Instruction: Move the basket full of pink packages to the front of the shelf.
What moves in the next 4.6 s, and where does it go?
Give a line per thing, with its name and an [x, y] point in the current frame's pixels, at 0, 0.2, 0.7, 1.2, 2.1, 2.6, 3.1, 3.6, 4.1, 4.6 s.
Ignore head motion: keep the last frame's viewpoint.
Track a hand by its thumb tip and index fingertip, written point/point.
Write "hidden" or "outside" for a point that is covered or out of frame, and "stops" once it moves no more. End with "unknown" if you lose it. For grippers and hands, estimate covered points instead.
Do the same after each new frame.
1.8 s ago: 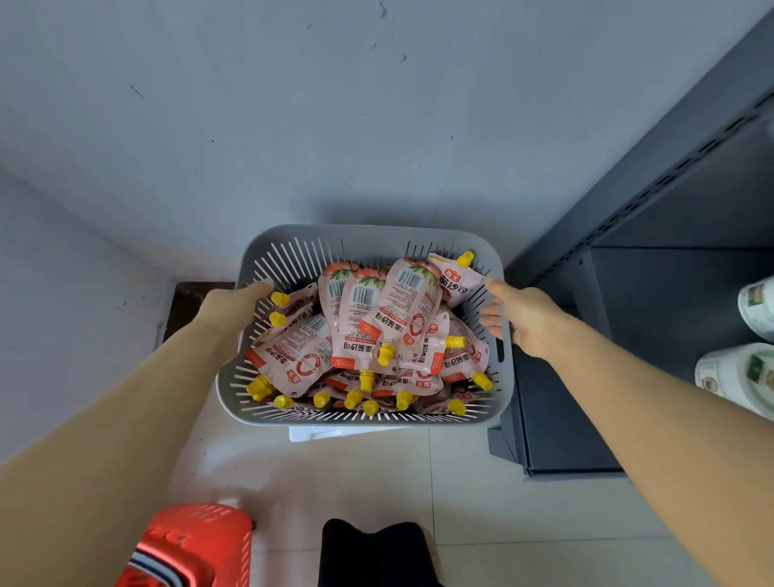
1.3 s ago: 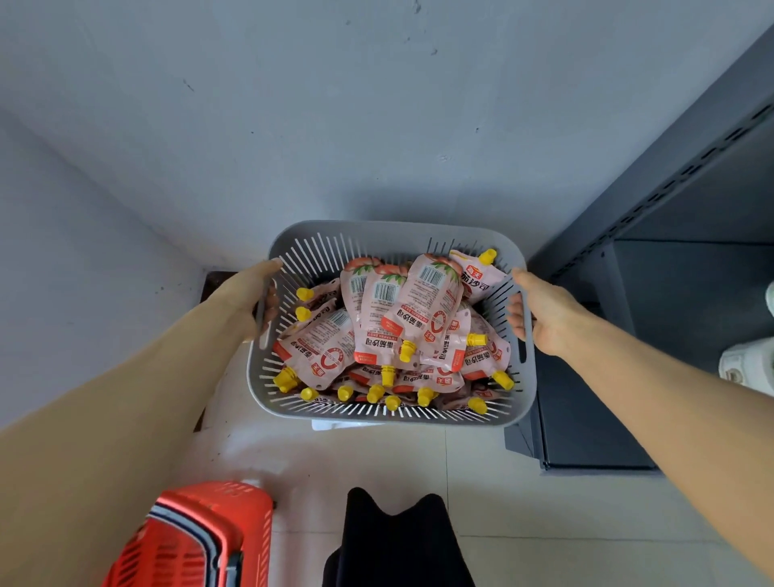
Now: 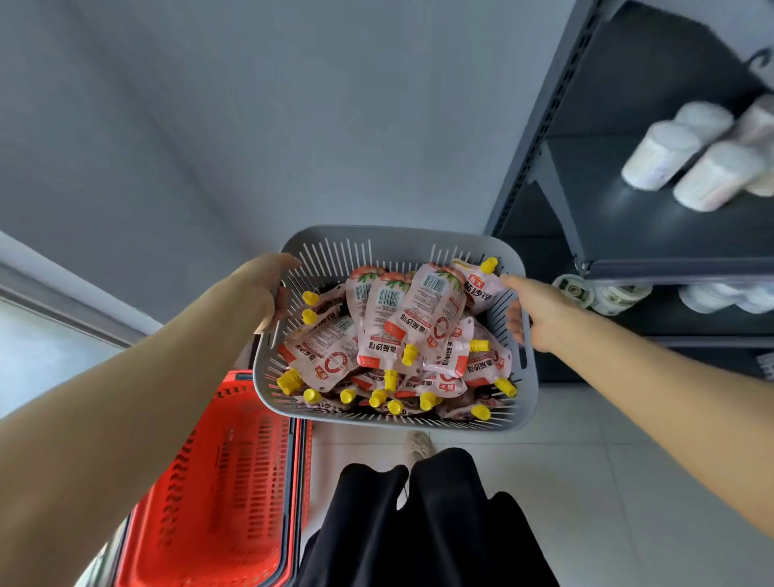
gray plastic basket: [397, 329] [422, 391] outside outside outside outside outside hidden hidden hidden
left hand: [305, 268]/[296, 285] [334, 310]/[318, 322] [586, 450]/[566, 457] outside outside outside outside unknown
right hand: [495, 281]/[501, 294] [542, 350]/[549, 374] outside outside unknown

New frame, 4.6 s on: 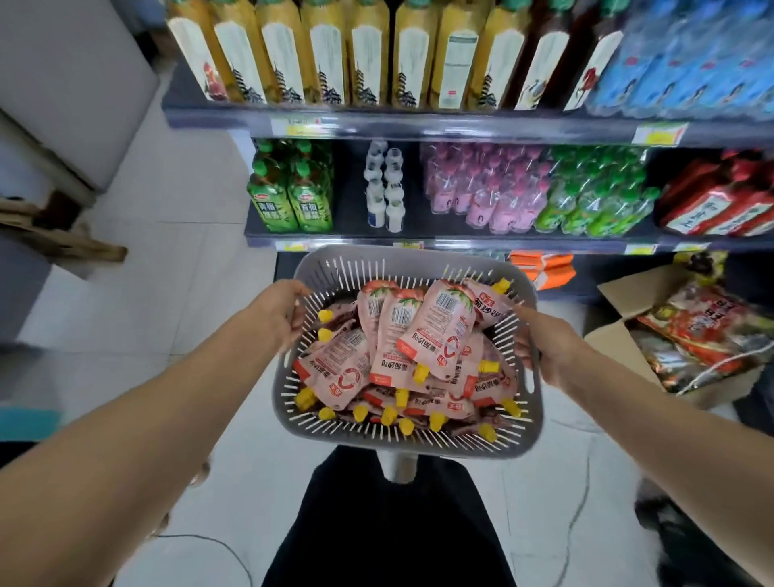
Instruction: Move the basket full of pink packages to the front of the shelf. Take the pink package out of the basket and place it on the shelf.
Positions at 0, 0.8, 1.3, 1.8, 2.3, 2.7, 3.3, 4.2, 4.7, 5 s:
gray plastic basket: [409, 351] [401, 260] stops
pink ketchup pouch: [394, 341] [394, 341] [394, 341] [394, 341] [394, 341] [394, 238] [397, 223] outside outside outside
pink ketchup pouch: [439, 327] [439, 327] [439, 327] [439, 327] [439, 327] [418, 229] [428, 195] outside outside outside
left hand: [311, 300]/[298, 300] [326, 228]/[323, 223] [332, 228]/[333, 226] [365, 251]/[370, 254] [373, 271]/[392, 251] [379, 263]/[394, 255] [386, 216]/[388, 222] outside outside outside
right hand: [510, 303]/[514, 326] [468, 224]/[472, 232] [464, 225]/[469, 232] [445, 249]/[442, 248] [416, 279]/[422, 245] [429, 262]/[426, 253] [449, 192]/[440, 198] outside outside outside

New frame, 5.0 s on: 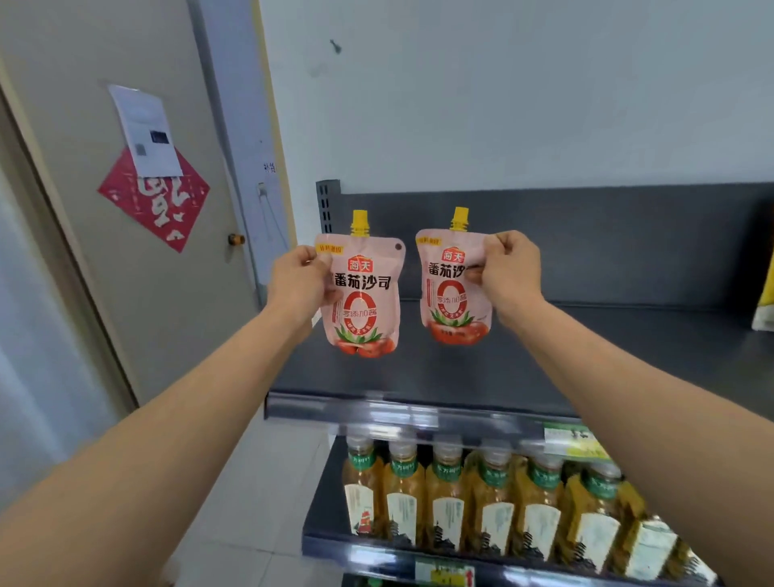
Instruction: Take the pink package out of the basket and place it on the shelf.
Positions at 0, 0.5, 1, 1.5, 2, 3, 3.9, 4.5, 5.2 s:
pink ketchup pouch: [359, 294] [357, 291] [360, 285] [361, 271] [366, 269] [363, 249] stops
pink ketchup pouch: [456, 286] [438, 290] [434, 286] [427, 273] [426, 271] [423, 248] stops
left hand: [321, 253]/[333, 260] [328, 261]/[336, 264] [348, 293]/[353, 281] [352, 276]/[354, 266] [356, 274]/[356, 265] [481, 361]/[481, 351] outside outside outside
right hand: [495, 240]/[483, 246] [455, 259]/[462, 253] [436, 286]/[438, 280] [431, 271]/[432, 266] [432, 271]/[435, 266] [506, 374]/[501, 375] outside outside outside

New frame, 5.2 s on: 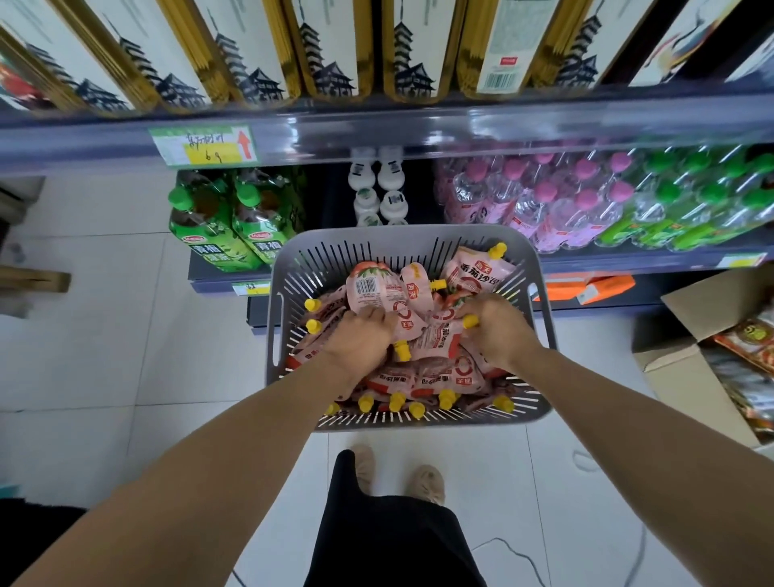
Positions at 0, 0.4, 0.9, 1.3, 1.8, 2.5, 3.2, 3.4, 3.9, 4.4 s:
pink ketchup pouch: [440, 333] [445, 321] outside hidden hidden hidden hidden hidden hidden hidden
left hand: [377, 333]/[386, 311] [340, 258]/[359, 256] unknown
right hand: [467, 330]/[455, 316] [481, 292]/[468, 295] unknown

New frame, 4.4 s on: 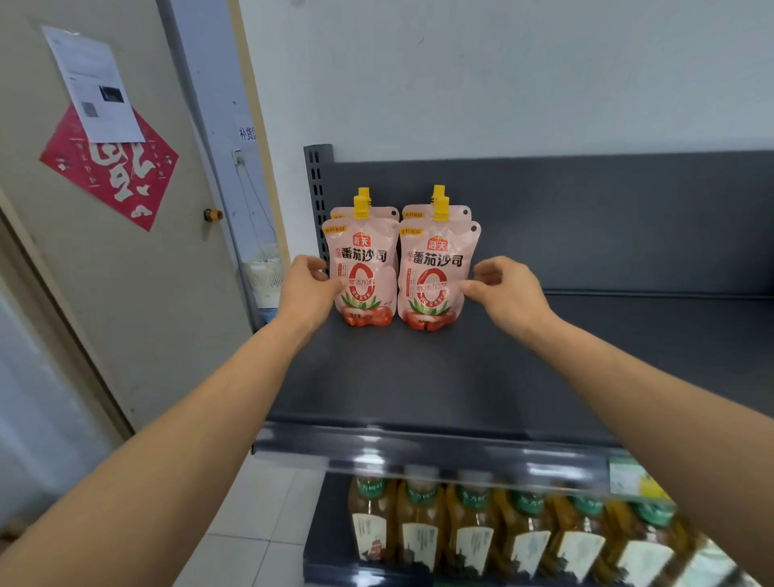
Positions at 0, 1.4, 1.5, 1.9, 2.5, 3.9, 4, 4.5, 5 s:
pink ketchup pouch: hidden outside outside outside outside [670, 562] [572, 463] [382, 336] [377, 331]
pink ketchup pouch: hidden outside outside outside outside outside [715, 381] [490, 306] [465, 313]
left hand: [345, 278]/[326, 264] outside outside outside outside [587, 445]/[570, 394] [519, 380]/[494, 336] [371, 286]/[373, 262] [380, 315]/[381, 280]
right hand: [460, 278]/[472, 266] outside outside outside outside outside [769, 293]/[747, 328] [514, 255]/[514, 275] [468, 325]/[468, 301]

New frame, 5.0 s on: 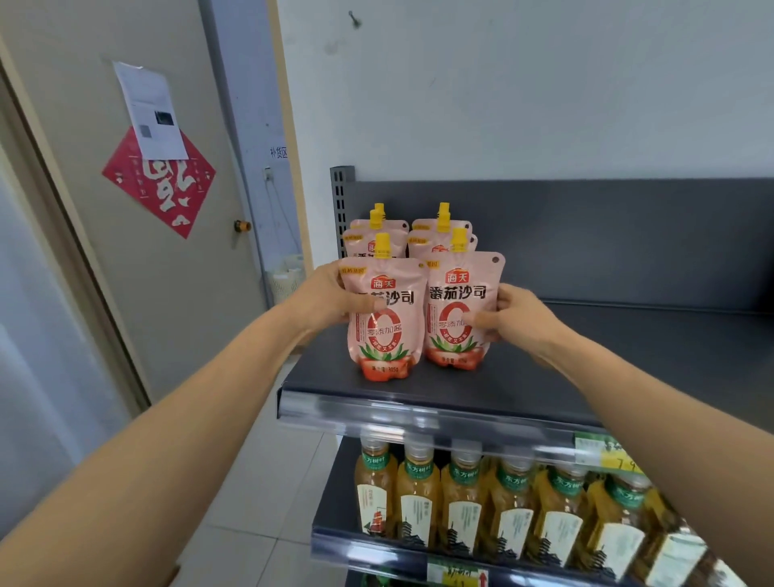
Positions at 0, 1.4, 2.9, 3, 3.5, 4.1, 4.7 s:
pink ketchup pouch: [383, 317] [366, 291] hidden hidden hidden hidden hidden
pink ketchup pouch: [460, 310] [435, 294] hidden hidden hidden hidden hidden
left hand: [387, 306]/[389, 279] [358, 315]/[343, 292] outside outside outside outside outside
right hand: [461, 321]/[463, 302] [444, 321]/[466, 299] outside outside outside outside outside

